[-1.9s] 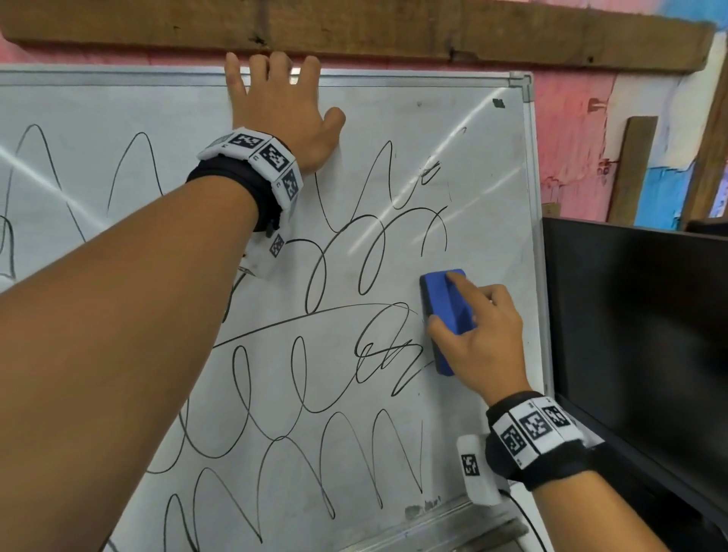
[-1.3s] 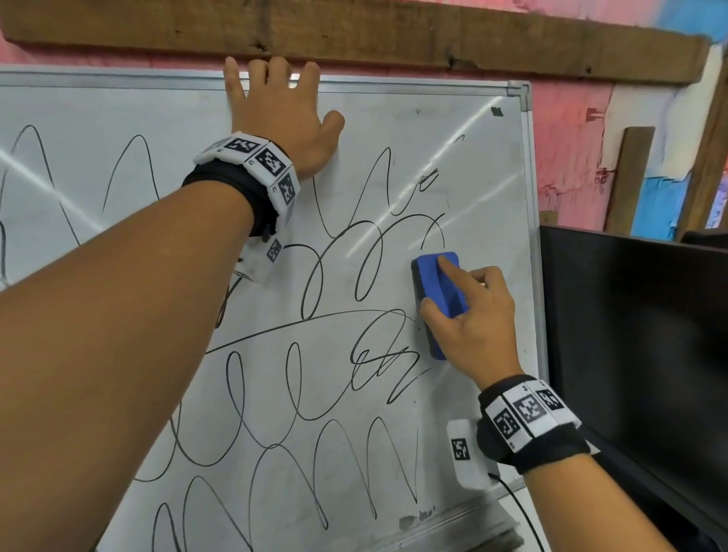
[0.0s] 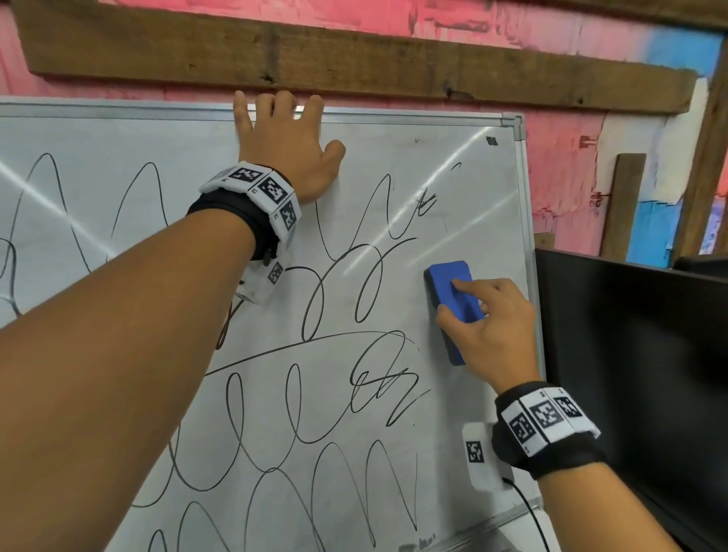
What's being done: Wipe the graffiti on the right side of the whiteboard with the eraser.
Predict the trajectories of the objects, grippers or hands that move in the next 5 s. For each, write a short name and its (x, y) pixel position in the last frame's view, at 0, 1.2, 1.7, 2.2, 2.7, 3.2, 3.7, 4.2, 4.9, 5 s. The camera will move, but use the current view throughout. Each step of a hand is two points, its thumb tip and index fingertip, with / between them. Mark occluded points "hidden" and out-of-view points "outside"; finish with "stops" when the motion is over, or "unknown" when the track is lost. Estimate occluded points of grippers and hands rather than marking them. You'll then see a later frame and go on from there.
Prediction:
blue whiteboard eraser: (456, 311) (440, 251) (437, 224) (457, 199) (453, 206) (441, 283) (426, 279) (410, 229) (410, 278) (409, 264)
right hand: (444, 306)/(456, 281) (427, 244)/(441, 217) (425, 213)/(440, 188) (446, 185)/(462, 166) (440, 192)/(460, 172) (427, 280)/(440, 250) (413, 276)/(430, 243) (397, 220)/(414, 191) (395, 275)/(410, 243) (396, 258)/(411, 227)

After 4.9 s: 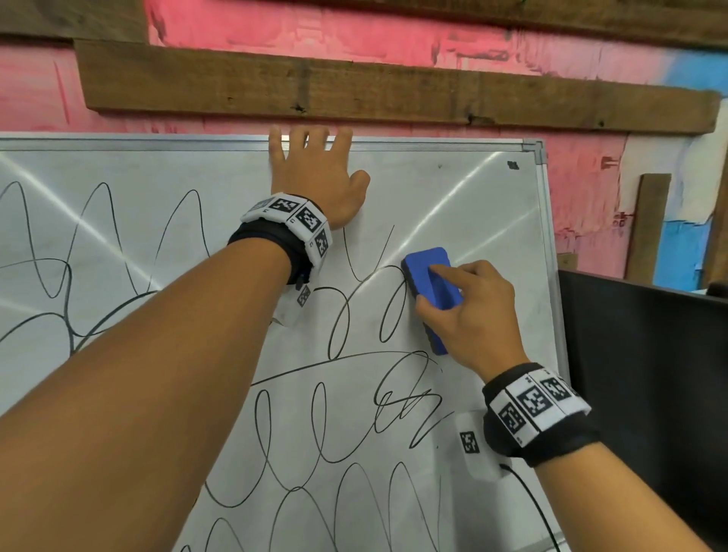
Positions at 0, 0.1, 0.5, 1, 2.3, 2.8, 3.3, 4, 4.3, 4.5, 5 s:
blue whiteboard eraser: (435, 299) (434, 285) (442, 332) (445, 346) (497, 424) (473, 445) (446, 445) outside outside outside outside
left hand: (357, 171)/(345, 137) (356, 171)/(344, 137) (353, 176)/(338, 137) (350, 180)/(336, 136) (414, 418)/(422, 375) outside outside outside outside outside outside
right hand: (420, 297)/(434, 265) (421, 279)/(435, 248) (426, 330)/(440, 296) (429, 343)/(441, 309) (485, 409)/(505, 388) (458, 435)/(477, 402) (428, 443)/(444, 404) outside/(456, 515) outside outside outside

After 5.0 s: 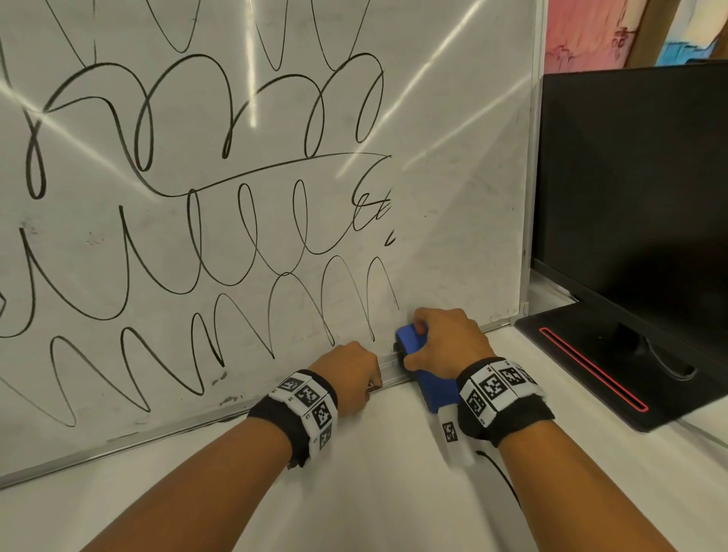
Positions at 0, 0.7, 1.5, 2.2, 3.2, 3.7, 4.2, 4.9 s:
blue whiteboard eraser: (430, 368) (411, 335) (399, 317) (390, 214) (393, 214) (389, 187) (391, 153) (382, 121)
left hand: (366, 391)/(378, 385) (357, 394)/(375, 379) (353, 393)/(372, 381) (356, 388)/(369, 381) (365, 275)/(377, 269) (285, 51)/(290, 31) outside outside
right hand: (404, 360)/(417, 335) (387, 333)/(406, 306) (377, 315)/(395, 285) (376, 210)/(392, 181) (378, 208)/(397, 179) (373, 179)/(392, 151) (376, 144)/(393, 115) (365, 113)/(383, 83)

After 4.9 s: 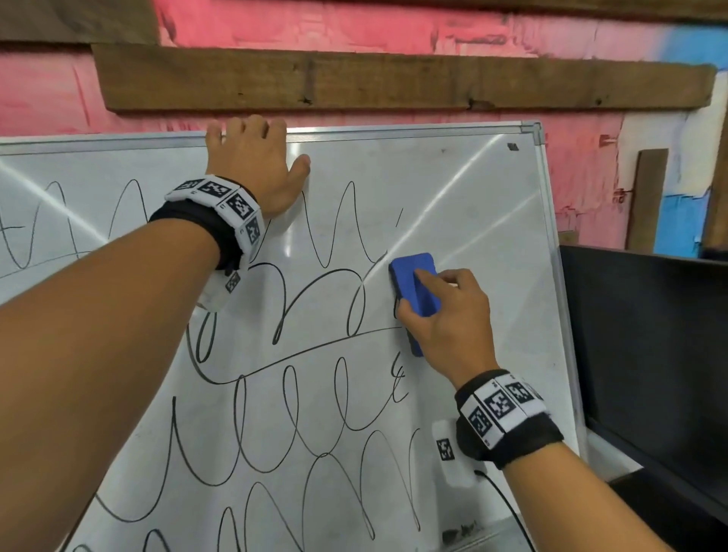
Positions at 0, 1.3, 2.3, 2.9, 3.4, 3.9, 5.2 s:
blue whiteboard eraser: (420, 303) (399, 322) (422, 448) (439, 487) (441, 538) outside outside
left hand: (303, 155)/(275, 138) (300, 168)/(277, 135) (312, 189)/(287, 137) (385, 484)/(381, 485) outside outside outside
right hand: (404, 299)/(419, 270) (384, 324)/(396, 295) (402, 449)/(412, 409) (419, 482)/(429, 441) (418, 535)/(427, 487) outside/(423, 505) outside/(436, 549)

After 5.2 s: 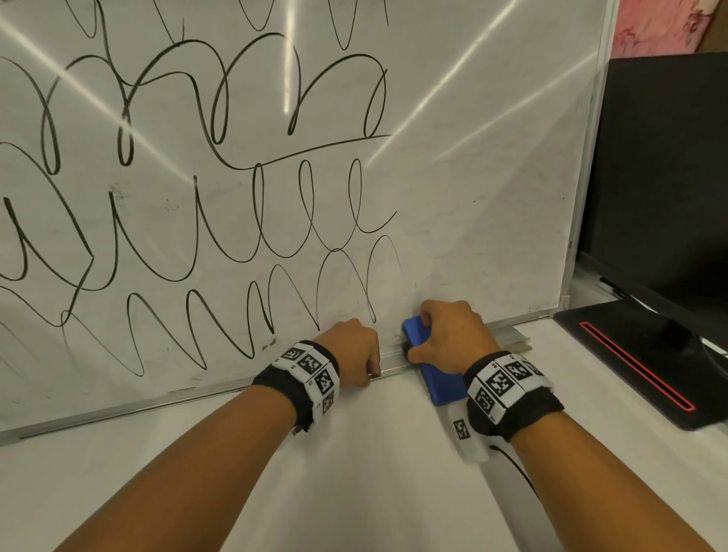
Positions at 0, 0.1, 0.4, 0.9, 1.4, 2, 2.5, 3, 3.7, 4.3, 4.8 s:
blue whiteboard eraser: (435, 360) (430, 335) (427, 338) (403, 301) (392, 280) (393, 346) (391, 349) (393, 253) (384, 252) (396, 169) (396, 143)
left hand: (372, 378)/(381, 370) (372, 377)/(380, 370) (372, 379)/(380, 370) (370, 372)/(383, 365) (362, 370)/(380, 368) (349, 376)/(366, 373) (346, 376)/(367, 373) (354, 364)/(367, 371) (360, 337)/(370, 338) (321, 59)/(321, 49) outside
right hand: (410, 351)/(426, 328) (405, 331)/(425, 306) (402, 334)/(422, 306) (388, 303)/(401, 270) (374, 283)/(389, 251) (369, 346)/(382, 314) (366, 348)/(386, 318) (372, 253)/(391, 222) (365, 250)/(382, 216) (377, 165)/(396, 131) (377, 133)/(397, 99)

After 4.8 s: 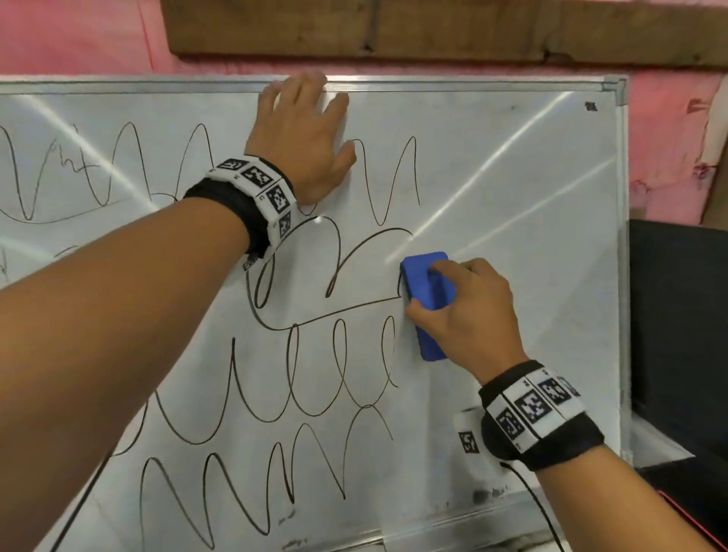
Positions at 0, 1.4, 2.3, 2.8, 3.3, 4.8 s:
blue whiteboard eraser: (431, 306) (406, 275) (408, 345) (410, 412) (401, 473) (376, 447)
left hand: (350, 143)/(334, 102) (331, 123)/(321, 79) (337, 129)/(319, 66) (350, 235)/(345, 180) (347, 409)/(354, 364) outside
right hand: (412, 298)/(431, 264) (388, 271)/(406, 243) (387, 344)/(404, 312) (388, 414)/(405, 374) (378, 473)/(397, 427) (353, 450)/(374, 404)

